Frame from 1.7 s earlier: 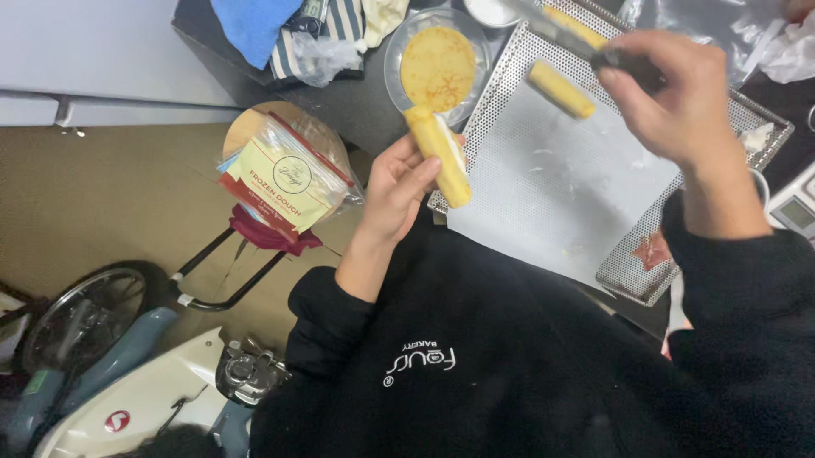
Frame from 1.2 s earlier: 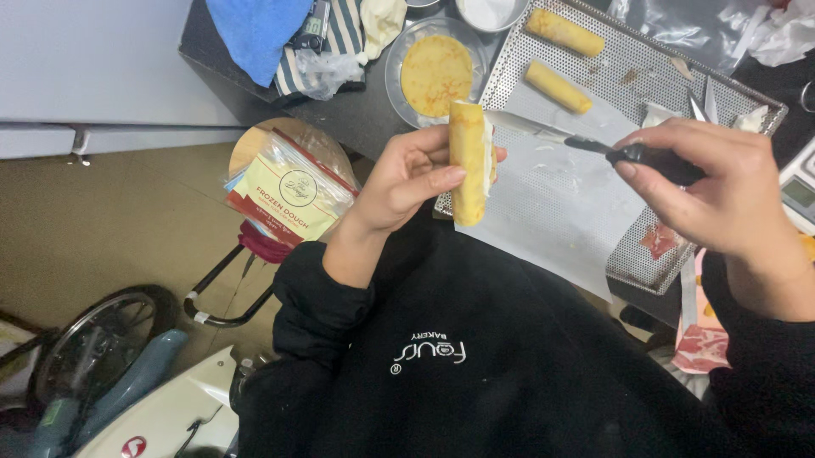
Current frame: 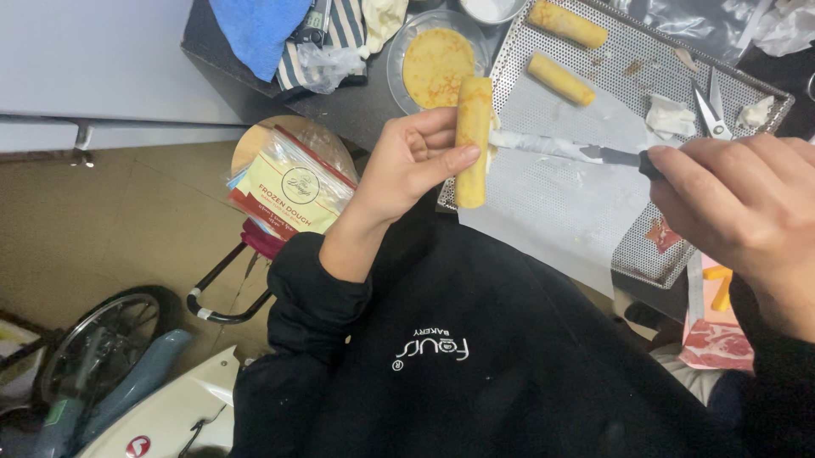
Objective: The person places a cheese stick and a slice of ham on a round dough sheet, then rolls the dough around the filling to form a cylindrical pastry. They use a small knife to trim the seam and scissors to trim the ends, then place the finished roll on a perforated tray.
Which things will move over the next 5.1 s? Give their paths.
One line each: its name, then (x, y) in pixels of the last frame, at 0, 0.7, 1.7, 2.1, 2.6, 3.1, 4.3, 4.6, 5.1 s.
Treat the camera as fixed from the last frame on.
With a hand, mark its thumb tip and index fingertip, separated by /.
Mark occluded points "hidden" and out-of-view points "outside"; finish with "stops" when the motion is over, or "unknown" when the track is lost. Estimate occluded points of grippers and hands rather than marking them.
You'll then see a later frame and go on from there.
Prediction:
yellow cream-filled crepe roll: (474, 141) (470, 137) (445, 134) (439, 128) (463, 130) (457, 130) (456, 157) (451, 147) (445, 157)
black-handled palette knife: (611, 155) (615, 184) (558, 44) (604, 91) (588, 134) (579, 152) (560, 159) (568, 194) (584, 55)
left hand: (472, 154)/(483, 117) (470, 146)/(487, 120) (441, 136)/(456, 107) (433, 133)/(451, 105) (462, 140)/(476, 101) (455, 141)/(468, 101) (439, 155)/(484, 123) (433, 150)/(483, 106) (420, 166)/(462, 119)
right hand: (668, 175)/(661, 154) (658, 203)/(654, 175) (571, 80)/(568, 60) (610, 109)/(608, 82) (642, 170)/(637, 134) (639, 186)/(631, 157) (586, 180)/(594, 168) (591, 207)/(595, 191) (588, 118)/(607, 97)

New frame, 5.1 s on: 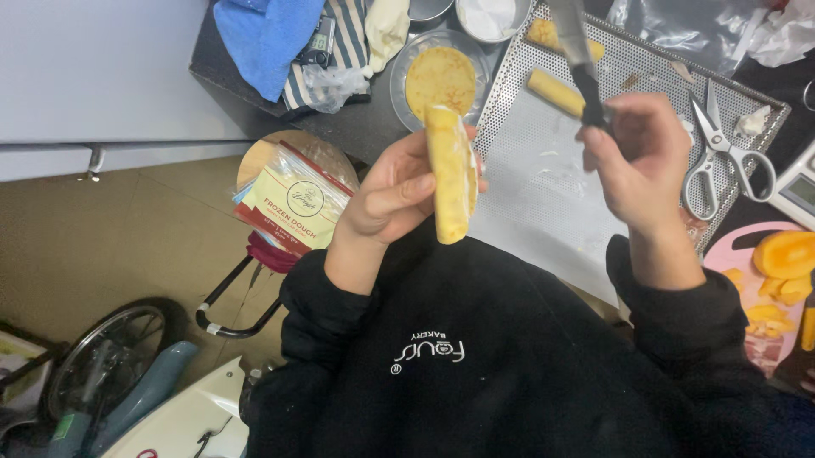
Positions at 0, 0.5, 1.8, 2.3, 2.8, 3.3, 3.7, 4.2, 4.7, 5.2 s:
yellow cream-filled crepe roll: (450, 174) (406, 172) (498, 176) (535, 181) (542, 184) (543, 186) (544, 186) (544, 185) (529, 169) (529, 171)
black-handled palette knife: (583, 74) (586, 86) outside outside outside hidden hidden hidden hidden hidden
left hand: (427, 184)/(466, 138) (388, 179)/(416, 127) (485, 193)/(501, 132) (523, 198)/(533, 153) (533, 203)/(542, 157) (539, 206)/(541, 155) (546, 207)/(545, 149) (553, 202)/(545, 149) (532, 185)/(528, 135) (518, 182)/(534, 134)
right hand: (588, 132)/(606, 112) (604, 112)/(604, 103) (561, 241)/(524, 129) (562, 250)/(561, 126) (547, 276)/(575, 134) (527, 272)/(578, 132) (516, 254)/(582, 137) (512, 251)/(577, 133) (566, 291)/(593, 143) (519, 292)/(596, 182)

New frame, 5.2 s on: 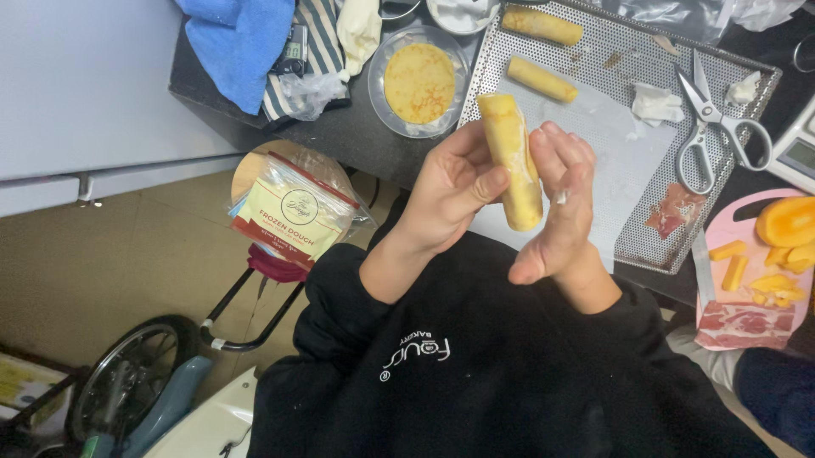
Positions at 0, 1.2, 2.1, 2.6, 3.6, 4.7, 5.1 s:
yellow cream-filled crepe roll: (512, 162) (513, 176) (520, 181) (522, 200) (508, 185) (513, 192) (516, 191)
left hand: (502, 173)/(515, 123) (522, 185)/(513, 150) (517, 207)/(520, 158) (524, 227)/(522, 180) (504, 195)/(511, 171) (506, 198)/(514, 180) (513, 208)/(518, 179)
right hand: (513, 284)/(578, 167) (492, 275)/(571, 179) (534, 200)/(671, 193) (534, 220)/(687, 197) (527, 193)/(560, 118) (534, 200)/(564, 127) (526, 205)/(571, 133)

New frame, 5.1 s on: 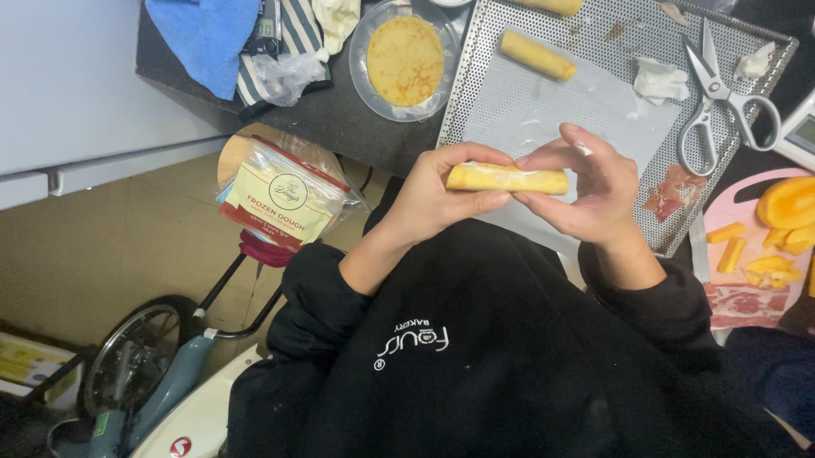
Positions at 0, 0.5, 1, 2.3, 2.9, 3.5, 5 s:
yellow cream-filled crepe roll: (507, 181) (513, 198) (511, 194) (515, 194) (533, 218) (514, 166) (460, 145)
left hand: (503, 198)/(509, 167) (505, 218)/(512, 182) (503, 212)/(502, 166) (495, 208)/(536, 178) (520, 220)/(562, 195) (513, 181)/(531, 147) (459, 147)/(467, 130)
right hand: (518, 194)/(564, 120) (527, 207)/(579, 140) (525, 206)/(569, 138) (610, 204)/(689, 134) (633, 300)/(723, 220) (661, 244)/(721, 163) (642, 95)/(660, 68)

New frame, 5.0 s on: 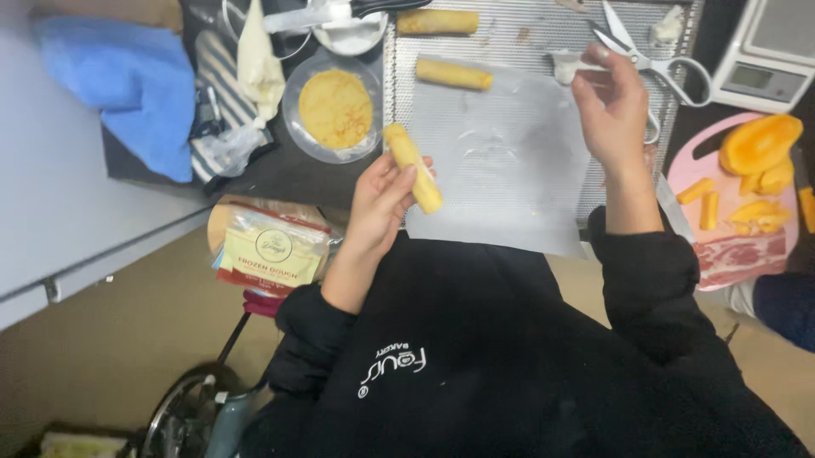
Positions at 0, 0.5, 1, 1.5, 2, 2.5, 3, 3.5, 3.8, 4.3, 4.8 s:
yellow cream-filled crepe roll: (413, 168) (397, 181) (435, 177) (466, 161) (497, 166) (503, 171) (502, 175) (476, 166) (467, 162) (474, 138) (491, 123)
kitchen scissors with gray and white handles: (637, 61) (637, 61) (637, 61) (637, 61) (637, 61) (637, 61) (637, 61) (637, 61) (629, 58) (631, 150) (547, 190)
small crumpled white tissue: (667, 27) (667, 27) (670, 37) (672, 45) (657, 24) stops
left hand: (411, 170)/(417, 152) (393, 182)/(400, 161) (432, 179)/(438, 156) (468, 168)/(469, 146) (503, 180)/(495, 151) (507, 184)/(502, 154) (487, 180)/(504, 155) (461, 169)/(480, 148) (453, 165)/(470, 144) (460, 147)/(475, 118) (479, 132)/(488, 101)
right hand: (574, 80)/(584, 50) (643, 41)/(672, 9) unknown

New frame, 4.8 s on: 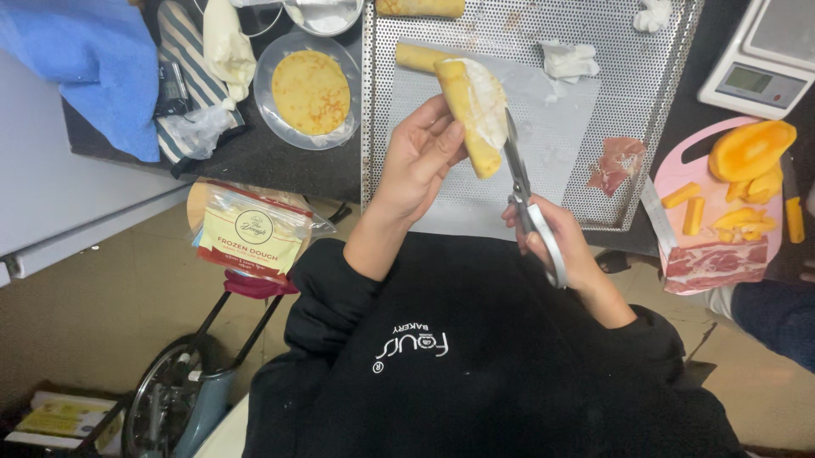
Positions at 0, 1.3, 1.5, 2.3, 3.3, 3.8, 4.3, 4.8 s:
yellow cream-filled crepe roll: (472, 117) (484, 125) (487, 129) (496, 137) (465, 172) (462, 181) (508, 168) (513, 173)
kitchen scissors with gray and white handles: (522, 193) (521, 188) (522, 186) (527, 186) (665, 34) (645, 24) (651, 32) (651, 32)
left hand: (458, 127)/(471, 93) (472, 135)/(486, 101) (475, 140)/(489, 104) (481, 146)/(498, 115) (459, 188)/(479, 139) (459, 196)/(473, 145) (484, 165)/(522, 142) (490, 171)/(526, 145)
right hand: (528, 236)/(509, 216) (526, 230)/(506, 216) (526, 229)/(507, 217) (530, 225)/(511, 223) (649, 77)/(677, 70) (622, 71)/(656, 65) (570, 222)/(607, 126) (532, 249)/(568, 173)

